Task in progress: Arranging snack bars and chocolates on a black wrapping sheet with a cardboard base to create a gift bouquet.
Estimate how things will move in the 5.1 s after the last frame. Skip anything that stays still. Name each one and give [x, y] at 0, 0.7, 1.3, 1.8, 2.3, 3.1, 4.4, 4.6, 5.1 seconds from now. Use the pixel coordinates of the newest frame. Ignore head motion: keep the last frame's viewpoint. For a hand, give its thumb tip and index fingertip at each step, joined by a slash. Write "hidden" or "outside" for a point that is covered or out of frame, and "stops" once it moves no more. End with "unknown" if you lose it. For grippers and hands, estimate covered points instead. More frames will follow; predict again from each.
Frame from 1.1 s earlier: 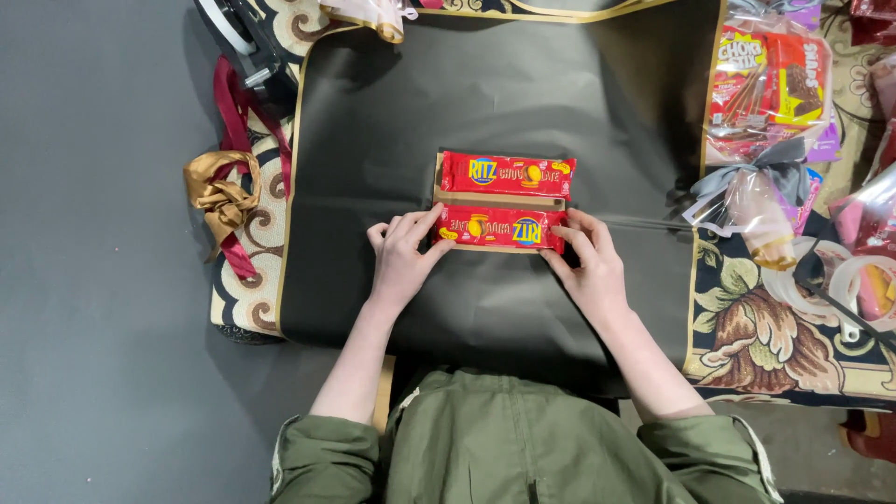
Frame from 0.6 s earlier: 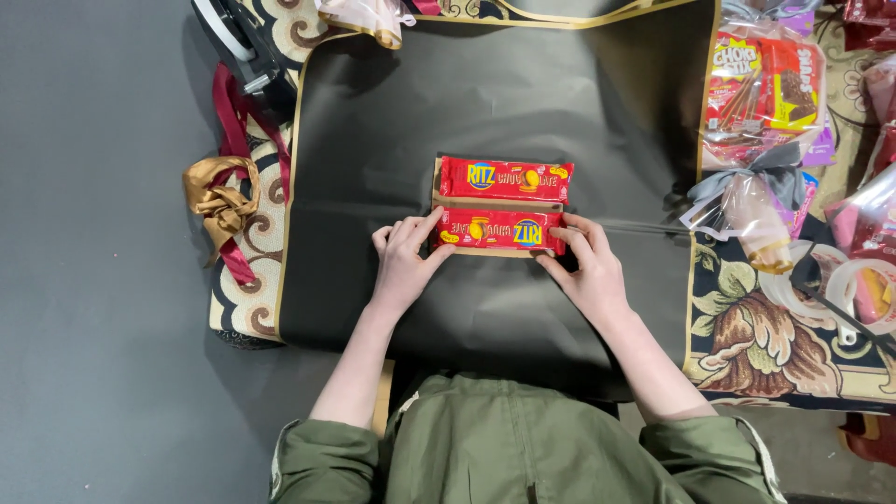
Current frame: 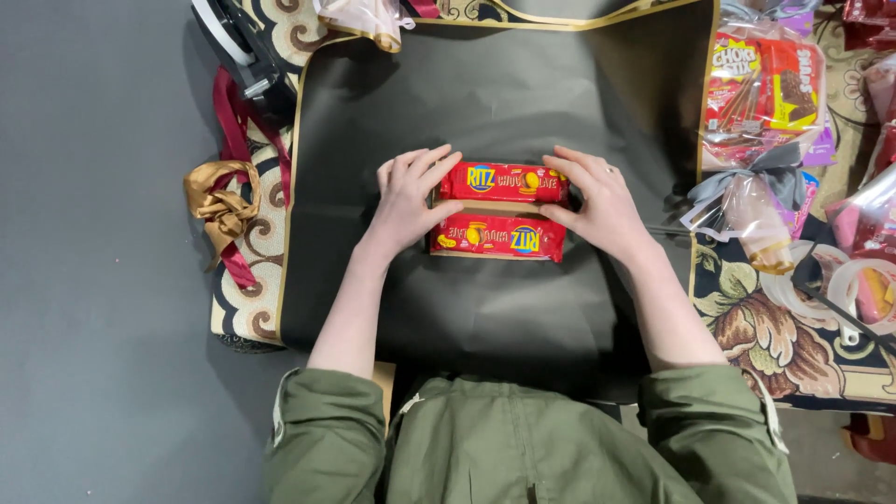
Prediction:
red Biskuat biscuit pack: hidden outside outside outside outside [846, 165] stops
small red snack packet: hidden hidden hidden hidden hidden outside [870, 154] [861, 157] [861, 157]
left hand: [463, 209]/[458, 158] [464, 202]/[466, 156] [403, 206]/[393, 171] stops
right hand: [546, 212]/[549, 162] [537, 211]/[532, 157] [854, 188]/[858, 170] [829, 194]/[841, 192] [875, 188]/outside outside outside outside outside

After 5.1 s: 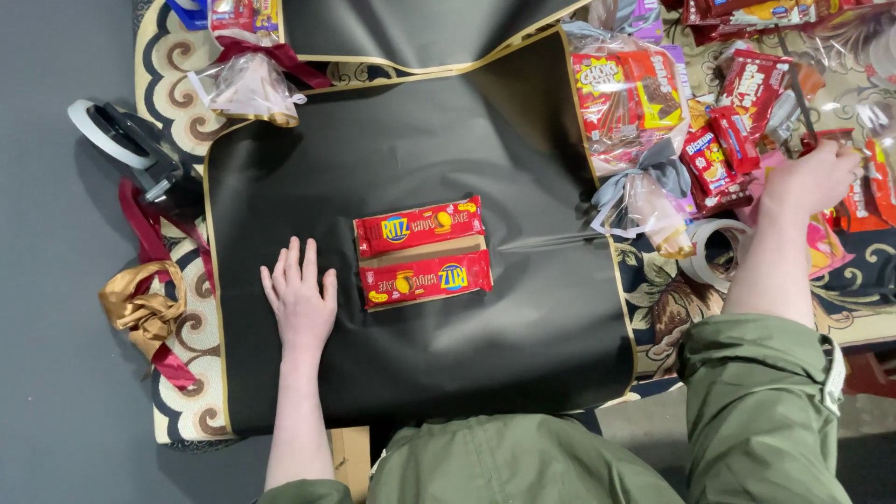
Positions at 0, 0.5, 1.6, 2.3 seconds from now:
small red snack packet: [735, 139] [735, 139] [735, 139] [758, 151]
right hand: [798, 164]/[826, 146] [827, 166]/[843, 157] [711, 171]/[730, 166] [778, 175]/[772, 177]

